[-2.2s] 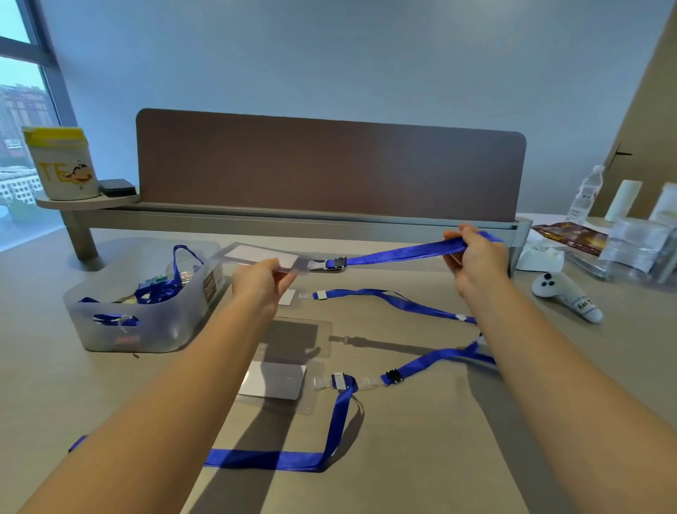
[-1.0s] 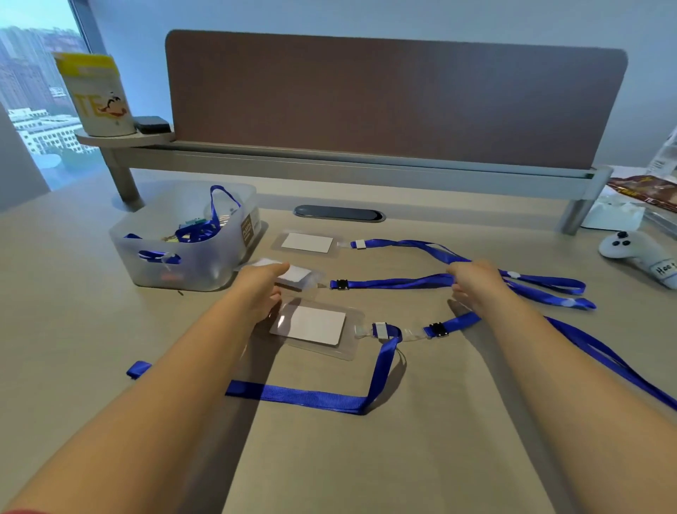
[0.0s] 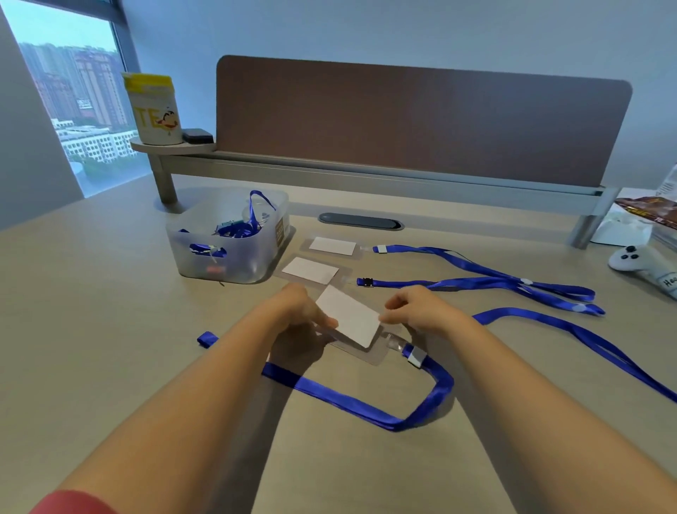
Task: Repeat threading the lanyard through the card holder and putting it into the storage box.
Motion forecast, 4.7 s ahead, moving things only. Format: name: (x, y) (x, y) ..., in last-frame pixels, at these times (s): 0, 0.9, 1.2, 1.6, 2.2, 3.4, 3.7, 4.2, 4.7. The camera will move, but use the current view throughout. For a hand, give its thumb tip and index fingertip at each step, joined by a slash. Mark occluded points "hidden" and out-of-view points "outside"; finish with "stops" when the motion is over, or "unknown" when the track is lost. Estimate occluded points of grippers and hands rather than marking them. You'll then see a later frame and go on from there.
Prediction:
clear card holder with white card: (347, 316) (317, 263) (361, 294) (330, 282) (328, 294) (342, 282) (331, 251) (300, 221) (249, 266)
blue lanyard: (389, 422) (383, 397) (382, 386) (385, 386) (380, 365) (370, 358) (352, 373) (362, 350) (293, 351)
left hand: (334, 318)/(308, 305) (290, 266)/(289, 270) (320, 238)/(311, 229) (332, 264)/(339, 234) (312, 288)/(320, 268) (322, 219)/(330, 221) (324, 245)/(324, 241) (284, 224)/(277, 224) (227, 265)/(229, 266)
right hand: (377, 315)/(380, 301) (360, 263)/(355, 269) (354, 251)/(342, 257) (352, 251)/(340, 259) (341, 253)/(337, 256) (340, 226)/(329, 238) (348, 218)/(347, 227) (341, 246)/(342, 244) (301, 351)/(311, 318)

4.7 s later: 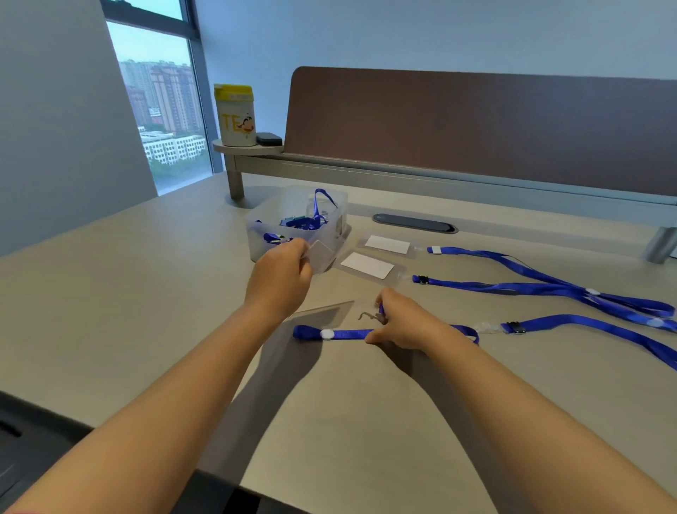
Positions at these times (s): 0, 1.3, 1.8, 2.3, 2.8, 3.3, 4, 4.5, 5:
clear card holder with white card: (319, 254) (241, 207) (243, 198) (394, 257) (416, 278) (424, 285) (396, 297) (401, 291) (410, 262)
blue lanyard: (354, 335) (317, 181) (308, 217) stops
blue lanyard: (613, 330) (613, 330) (613, 330) (613, 330) outside (656, 379) (578, 380) (580, 384) (593, 400)
left hand: (304, 250)/(304, 252) (225, 189)/(229, 195) (231, 190)/(234, 191) (385, 252)/(394, 237) (415, 273)/(417, 267) (421, 252)/(422, 235) (414, 251)/(416, 242) (407, 252)/(415, 241) (407, 243)/(419, 227)
right hand: (362, 336)/(370, 308) (346, 158)/(346, 156) (310, 208)/(306, 194) (475, 299)/(467, 287) (494, 332)/(496, 337) (471, 262)/(467, 266) (444, 249)/(438, 246) (423, 257)/(431, 270) (436, 256)/(427, 269)

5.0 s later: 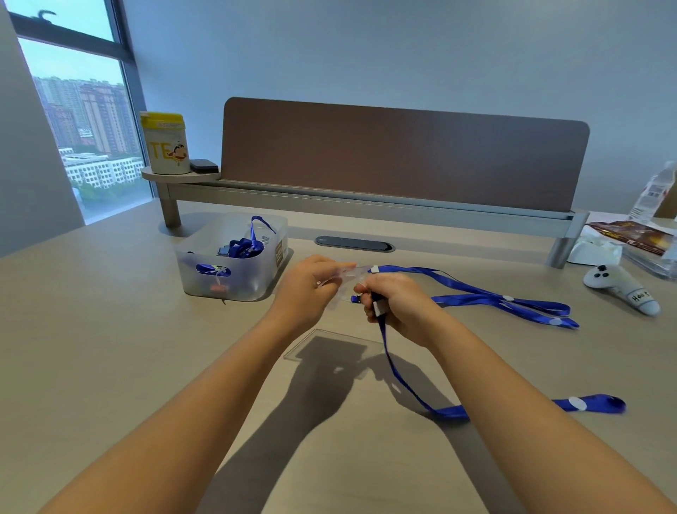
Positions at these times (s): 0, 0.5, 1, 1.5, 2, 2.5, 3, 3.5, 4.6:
clear card holder with white card: (338, 286) (339, 283) (337, 289) (337, 303) (347, 288) (338, 276) (332, 226) (320, 271) (293, 320)
blue lanyard: (444, 412) (440, 403) (443, 402) (438, 379) (540, 394) (440, 384) (517, 390) (525, 382) (504, 358)
left hand: (335, 268)/(347, 252) (328, 301)/(348, 282) (337, 282)/(348, 261) (349, 271)/(347, 269) (350, 272)/(340, 275) (329, 276)/(349, 314) (342, 230)/(341, 229) (333, 272)/(337, 274) (298, 322)/(299, 318)
right hand: (363, 278)/(353, 292) (361, 256)/(351, 288) (353, 275)/(345, 282) (343, 278)/(336, 291) (348, 278)/(339, 293) (366, 255)/(352, 264) (369, 300)/(353, 306) (439, 273)/(425, 268) (427, 327)/(414, 338)

